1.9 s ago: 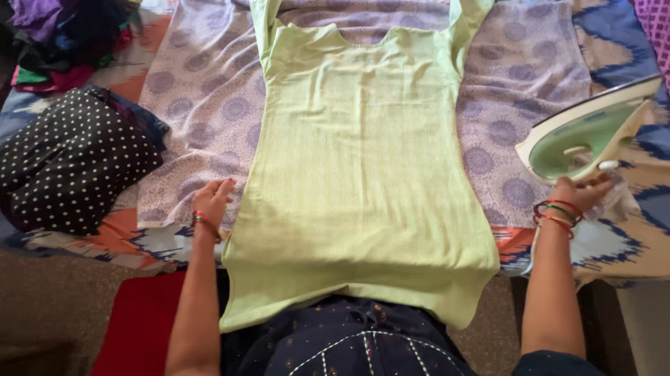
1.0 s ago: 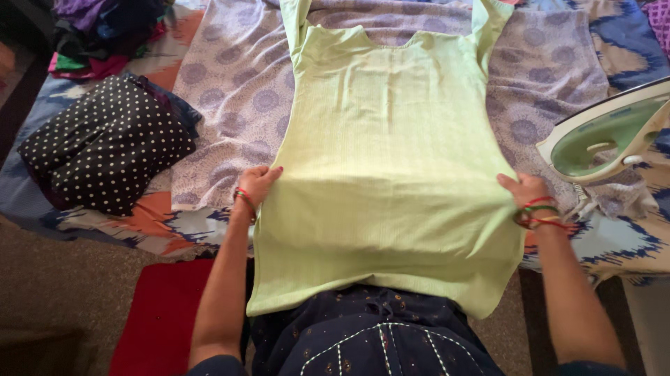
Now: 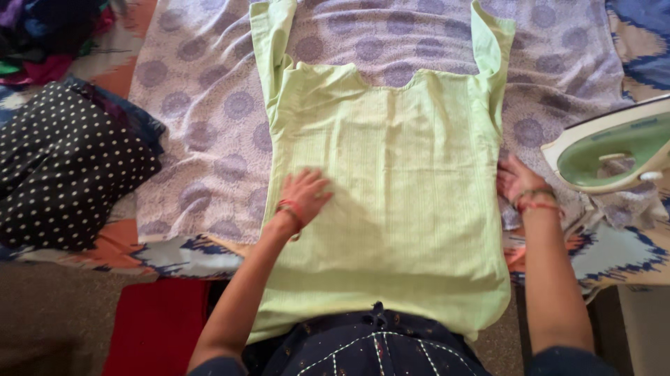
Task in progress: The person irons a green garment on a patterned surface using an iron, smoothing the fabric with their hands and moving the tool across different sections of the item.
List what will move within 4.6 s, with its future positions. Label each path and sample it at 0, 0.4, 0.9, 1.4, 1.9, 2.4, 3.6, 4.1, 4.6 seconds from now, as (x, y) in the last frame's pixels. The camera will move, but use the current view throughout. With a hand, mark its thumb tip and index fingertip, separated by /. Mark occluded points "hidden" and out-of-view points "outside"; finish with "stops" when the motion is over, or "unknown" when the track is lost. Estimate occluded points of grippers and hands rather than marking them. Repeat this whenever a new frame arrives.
light green tunic: (385, 204) (387, 191) (380, 173) (380, 174) (375, 196) stops
white and green iron: (613, 149) (613, 149) (613, 149) (613, 149) (613, 149) (608, 138) (486, 132) (469, 185) (455, 123)
left hand: (331, 194)/(327, 182) (340, 120)/(334, 97) (292, 62)/(273, 45) (339, 85)/(346, 84) (369, 116)/(360, 90) (457, 343)/(467, 330) (269, 212)/(260, 215) (274, 206)/(262, 215) (273, 202)/(260, 214)
right hand: (511, 154)/(492, 162) (489, 105)/(500, 107) (449, 87)/(452, 68) (433, 103)/(430, 99) (467, 179)/(488, 157) (589, 171)/(626, 165) (498, 111)/(514, 100) (481, 172)/(497, 153) (462, 106)/(476, 89)

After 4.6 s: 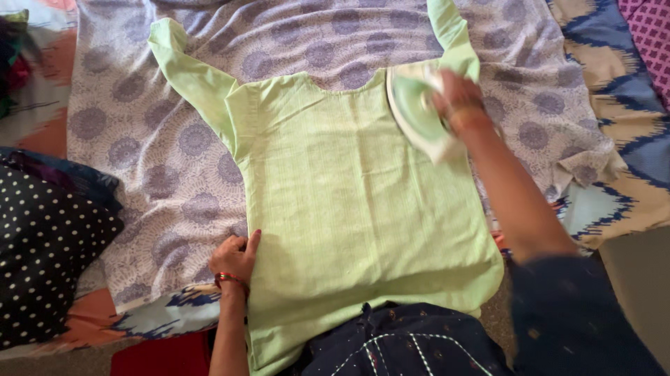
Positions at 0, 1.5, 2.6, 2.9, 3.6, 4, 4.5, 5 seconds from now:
white and green iron: (424, 110) (377, 119) (325, 101) (344, 181) (297, 117) (305, 105) (347, 200) (285, 146)
left hand: (257, 232)/(246, 248) (255, 229)/(250, 243) (255, 232)/(249, 246) (256, 231)/(249, 248) (255, 232)/(250, 247) (257, 231)/(252, 246) (258, 232)/(252, 247) (258, 226)/(253, 237)
right hand: (430, 94)/(440, 74) (384, 102)/(386, 80) (324, 85)/(322, 61) (350, 173)/(348, 142) (294, 102)/(291, 82) (300, 87)/(301, 66) (358, 195)/(351, 166) (280, 135)/(277, 112)

